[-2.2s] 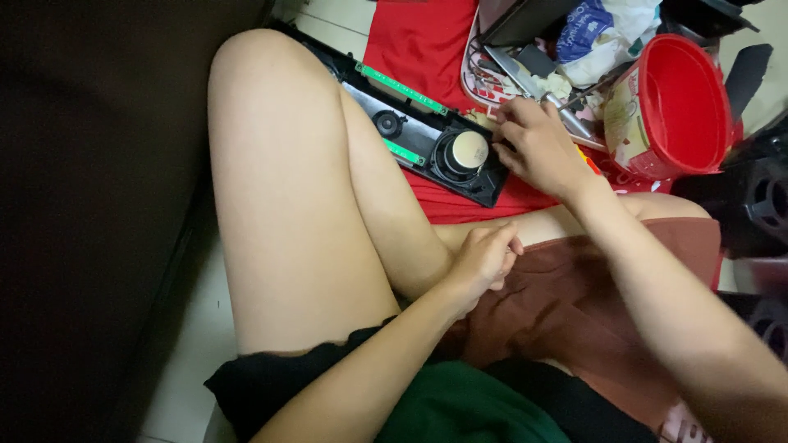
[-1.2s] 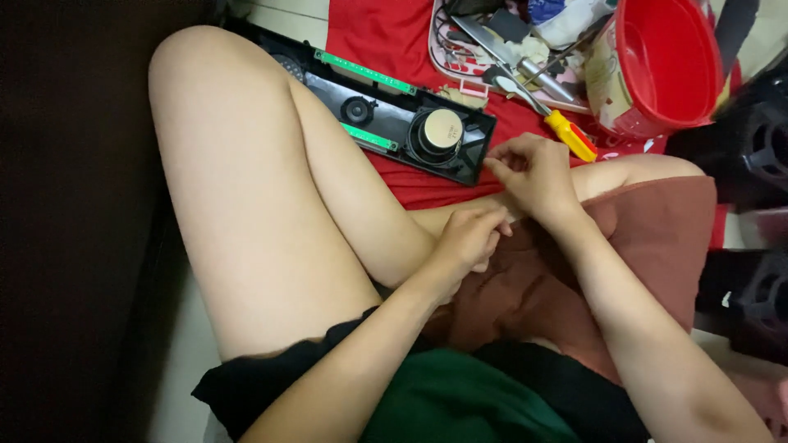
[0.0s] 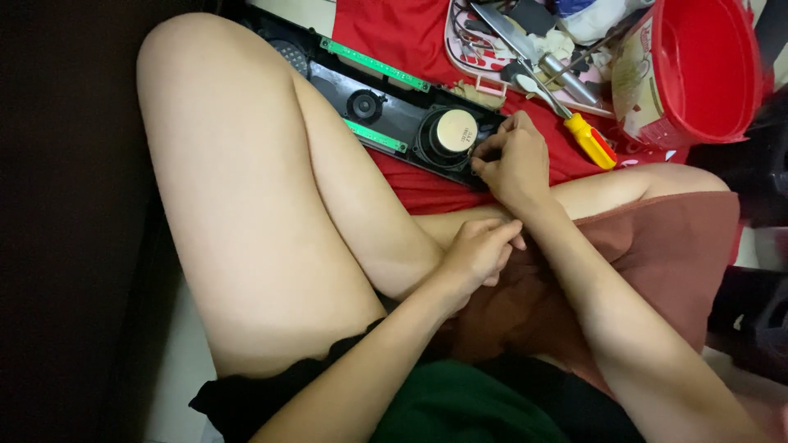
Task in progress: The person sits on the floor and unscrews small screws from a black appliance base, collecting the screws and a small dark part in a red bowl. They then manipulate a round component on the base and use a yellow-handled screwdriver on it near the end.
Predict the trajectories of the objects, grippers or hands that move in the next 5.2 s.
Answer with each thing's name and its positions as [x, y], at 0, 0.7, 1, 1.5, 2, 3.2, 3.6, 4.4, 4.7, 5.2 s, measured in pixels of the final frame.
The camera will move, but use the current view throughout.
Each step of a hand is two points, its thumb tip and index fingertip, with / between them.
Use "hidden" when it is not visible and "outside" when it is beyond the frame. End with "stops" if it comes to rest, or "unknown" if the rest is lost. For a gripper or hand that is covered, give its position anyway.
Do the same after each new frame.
bunch of small black screws: hidden [472, 244] [470, 250] [491, 261] hidden hidden hidden hidden hidden hidden
small black screw: hidden hidden hidden hidden [530, 262] [479, 127] hidden hidden hidden hidden
left hand: [516, 224]/[521, 246] [473, 200]/[505, 209] [475, 204]/[518, 213] [524, 231]/[530, 229] [522, 233]/[522, 238] [517, 217]/[527, 258] [514, 217]/[522, 255] [512, 216]/[522, 257] [509, 213]/[521, 253] [500, 208]/[519, 252]
right hand: [479, 165]/[480, 156] [511, 196]/[519, 185] [480, 275]/[480, 264] [525, 257]/[532, 260] [531, 268]/[531, 264] [487, 139]/[485, 123] [471, 145]/[472, 128] [476, 144]/[472, 128] [475, 140]/[477, 132] [473, 137]/[481, 132]

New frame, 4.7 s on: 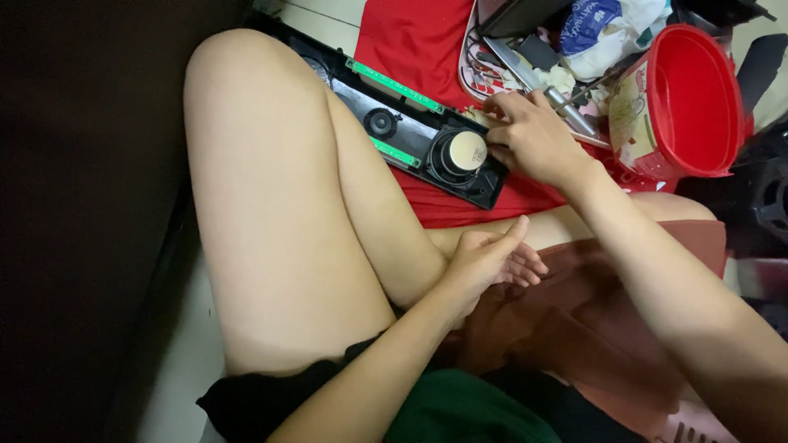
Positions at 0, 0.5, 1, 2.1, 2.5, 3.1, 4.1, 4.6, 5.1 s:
left hand: [524, 219]/[533, 259] [515, 215]/[531, 258] [507, 210]/[530, 257] [501, 213]/[530, 258] [499, 214]/[530, 259] [499, 212]/[530, 258] [494, 211]/[529, 257] stops

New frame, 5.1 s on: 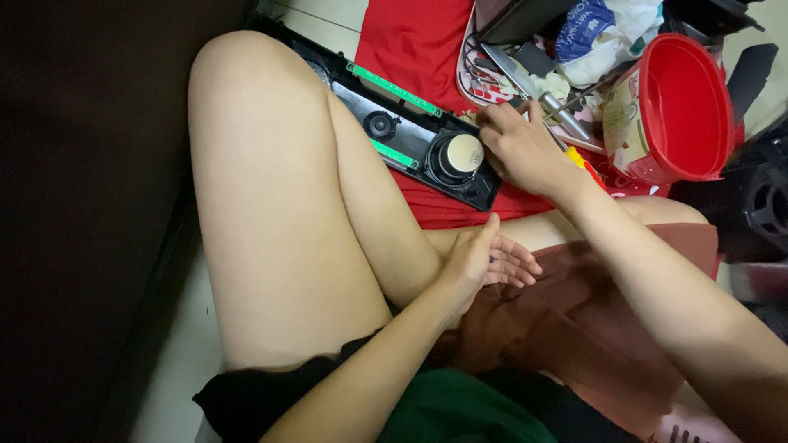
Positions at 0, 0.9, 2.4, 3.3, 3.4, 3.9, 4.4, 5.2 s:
left hand: [489, 211]/[526, 257] [489, 212]/[525, 257] [520, 231]/[529, 233] [517, 237]/[511, 229] [515, 234]/[509, 229] [513, 235]/[506, 230] [495, 216]/[508, 234] [510, 244]/[518, 260]
right hand: [489, 150]/[493, 145] [489, 150]/[499, 149] [518, 258]/[527, 247] [524, 254]/[534, 245] [524, 255]/[532, 245] [527, 256]/[529, 256] [539, 251]/[542, 251] [434, 167]/[444, 166]

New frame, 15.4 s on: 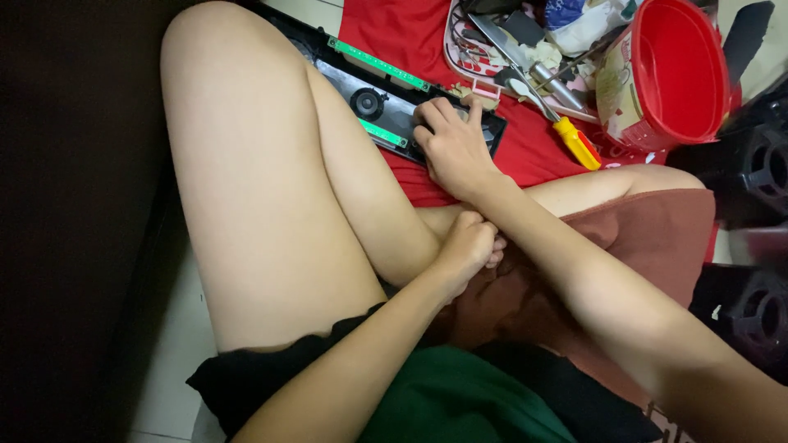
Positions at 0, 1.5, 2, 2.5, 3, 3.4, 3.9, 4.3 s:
left hand: [495, 231]/[509, 227] [471, 188]/[499, 208] [480, 187]/[514, 202] [522, 204]/[526, 208] [516, 198]/[516, 216] [496, 194]/[500, 226] [516, 203]/[519, 225] [507, 195]/[513, 211]
right hand: [424, 133]/[427, 142] [478, 248]/[491, 238] [493, 249]/[502, 246] [542, 214]/[547, 218] [530, 217]/[526, 215] [528, 215]/[534, 208] [526, 215]/[530, 208] [517, 221]/[528, 208]

